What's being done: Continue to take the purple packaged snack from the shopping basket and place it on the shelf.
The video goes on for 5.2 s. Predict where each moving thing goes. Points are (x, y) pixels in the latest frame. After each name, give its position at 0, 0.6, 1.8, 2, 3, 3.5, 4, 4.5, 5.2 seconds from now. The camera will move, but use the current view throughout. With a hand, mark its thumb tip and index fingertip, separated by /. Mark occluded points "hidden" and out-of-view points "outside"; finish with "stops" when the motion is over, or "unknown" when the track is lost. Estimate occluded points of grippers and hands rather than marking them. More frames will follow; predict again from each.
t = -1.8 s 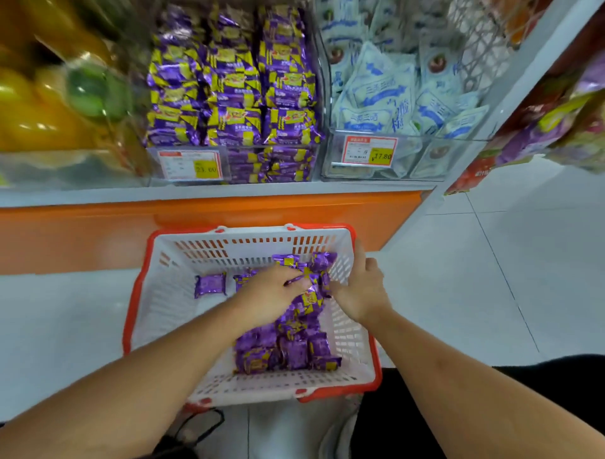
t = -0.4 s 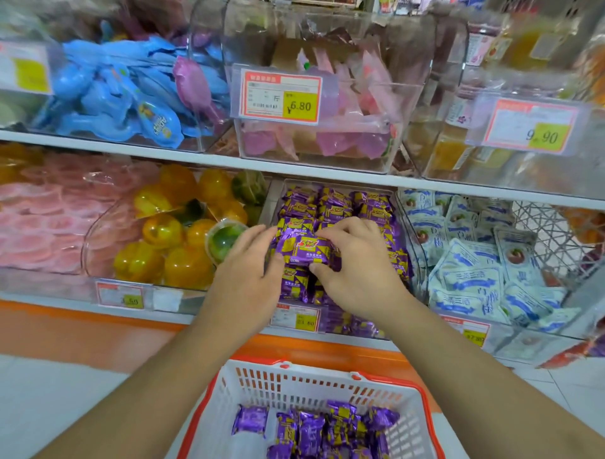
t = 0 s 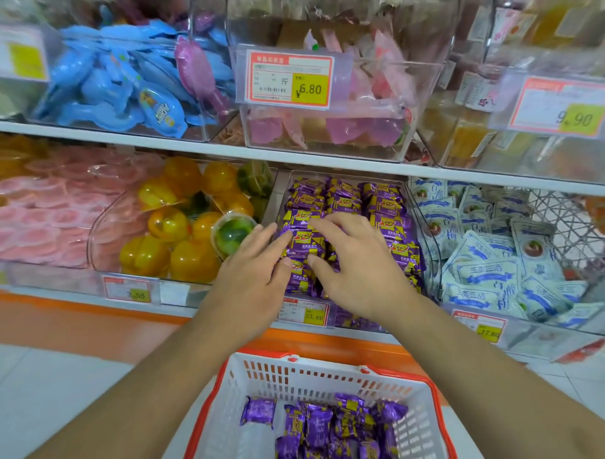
purple and yellow snack packet: (258, 411) (258, 411) (253, 406) (256, 418) (366, 353) (376, 306) (392, 283) (406, 284) (402, 283)
left hand: (290, 252)/(291, 225) (292, 261)/(291, 226) (242, 413)/(214, 374) (244, 411)/(213, 374) (334, 313)/(347, 340) (373, 323)/(363, 305) (389, 272)/(361, 258) (401, 310)/(408, 266) (400, 358)/(408, 331)
right hand: (311, 258)/(313, 221) (314, 282)/(311, 233) (238, 430)/(248, 399) (247, 453)/(249, 419) (366, 363)/(355, 333) (371, 303)/(386, 301) (404, 307)/(407, 272) (428, 296)/(418, 272) (458, 346)/(459, 350)

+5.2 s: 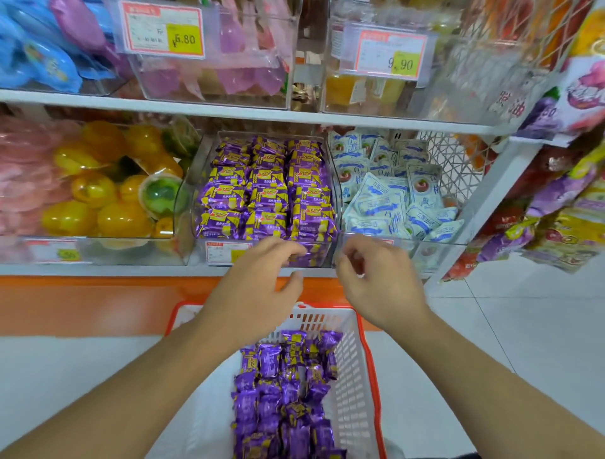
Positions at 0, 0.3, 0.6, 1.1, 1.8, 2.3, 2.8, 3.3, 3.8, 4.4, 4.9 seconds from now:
purple and yellow snack packet: (294, 338) (294, 338) (294, 338) (306, 343) (302, 330) (269, 267) (269, 222) (277, 220) (266, 216) stops
left hand: (298, 270)/(306, 249) (315, 340)/(315, 320) (297, 364)/(295, 338) (298, 360)/(300, 328) (296, 326)/(294, 323) (253, 260)/(261, 256) (267, 226)/(264, 196) (262, 237)/(273, 211) (283, 253)/(276, 204) (301, 303)/(307, 270) (274, 373)/(278, 340)
right hand: (344, 256)/(347, 260) (348, 321)/(371, 307) (333, 340)/(365, 313) (333, 340)/(365, 311) (342, 344)/(361, 319) (282, 302)/(275, 252) (276, 231)/(273, 202) (310, 243)/(304, 210) (318, 253)/(305, 205) (354, 300)/(360, 295) (333, 353)/(359, 315)

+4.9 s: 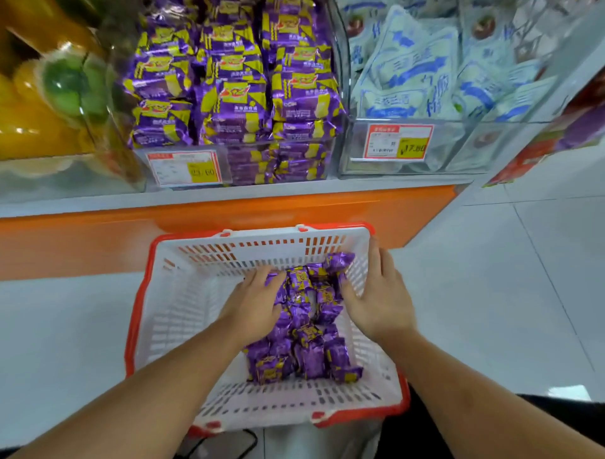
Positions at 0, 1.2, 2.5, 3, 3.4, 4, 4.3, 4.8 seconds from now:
purple and yellow snack packet: (276, 284) (226, 202) (134, 119) (144, 94) stops
left hand: (280, 304)/(282, 269) (184, 139)/(212, 176) (143, 158)/(118, 78) (139, 124)/(111, 53) (174, 163)/(157, 84) (171, 159)/(145, 72) (176, 158)/(148, 67) (285, 272)/(270, 255)
right hand: (345, 282)/(376, 237) (250, 248)/(209, 132) (152, 158)/(138, 79) (233, 165)/(218, 94) (231, 179)/(204, 82) (240, 177)/(205, 78) (236, 174)/(206, 73) (327, 231)/(340, 230)

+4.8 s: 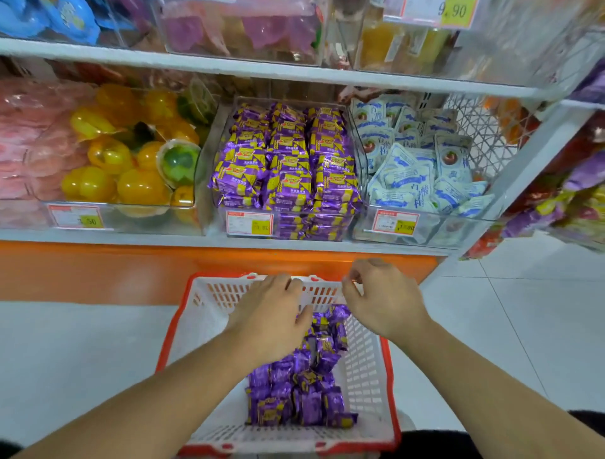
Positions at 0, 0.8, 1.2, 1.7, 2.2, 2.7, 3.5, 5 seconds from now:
purple and yellow snack packet: (339, 312) (346, 315) (337, 317) (317, 280) (315, 227) (297, 191) (331, 107) (328, 108)
left hand: (311, 306)/(298, 293) (342, 326)/(347, 298) (329, 324)/(330, 311) (319, 292)/(305, 274) (286, 209)/(264, 196) (275, 180)/(270, 181) (321, 118)/(325, 106) (307, 346)/(302, 335)
right hand: (344, 278)/(351, 279) (354, 316)/(377, 299) (353, 316)/(376, 299) (338, 255)/(324, 285) (314, 229)/(298, 207) (301, 216)/(304, 168) (333, 109)/(339, 100) (349, 334)/(354, 310)

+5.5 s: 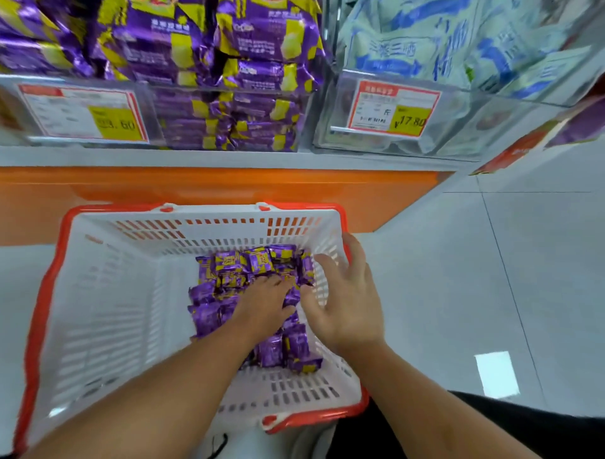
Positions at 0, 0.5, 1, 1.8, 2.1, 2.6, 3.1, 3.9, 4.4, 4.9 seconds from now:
purple and yellow snack packet: (289, 295) (268, 277) (186, 178) outside outside outside outside outside outside outside
left hand: (294, 302)/(293, 276) (271, 278)/(266, 266) (175, 231)/(140, 185) outside (62, 40)/outside outside outside outside outside (256, 279)/(257, 253)
right hand: (306, 287)/(316, 254) (309, 291)/(319, 256) (191, 152)/(193, 132) (89, 88)/outside (127, 61)/outside outside outside outside outside (324, 268)/(335, 231)

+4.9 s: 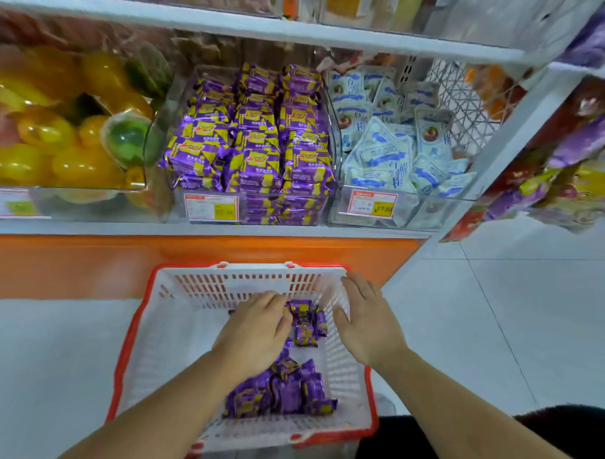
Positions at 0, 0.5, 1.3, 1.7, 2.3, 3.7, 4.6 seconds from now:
purple and yellow snack packet: (286, 367) (294, 365) (296, 299) (259, 217) (236, 191) (215, 65) (199, 53)
left hand: (289, 312)/(288, 295) (303, 365)/(295, 343) (297, 307)/(304, 279) (289, 246)/(276, 179) (237, 186)/(230, 159) (213, 78)/(225, 53) (234, 87)/(232, 67)
right hand: (337, 305)/(344, 280) (326, 326)/(344, 296) (328, 308)/(343, 294) (272, 203)/(269, 211) (246, 187)/(230, 164) (258, 93)/(252, 55) (249, 98)/(258, 55)

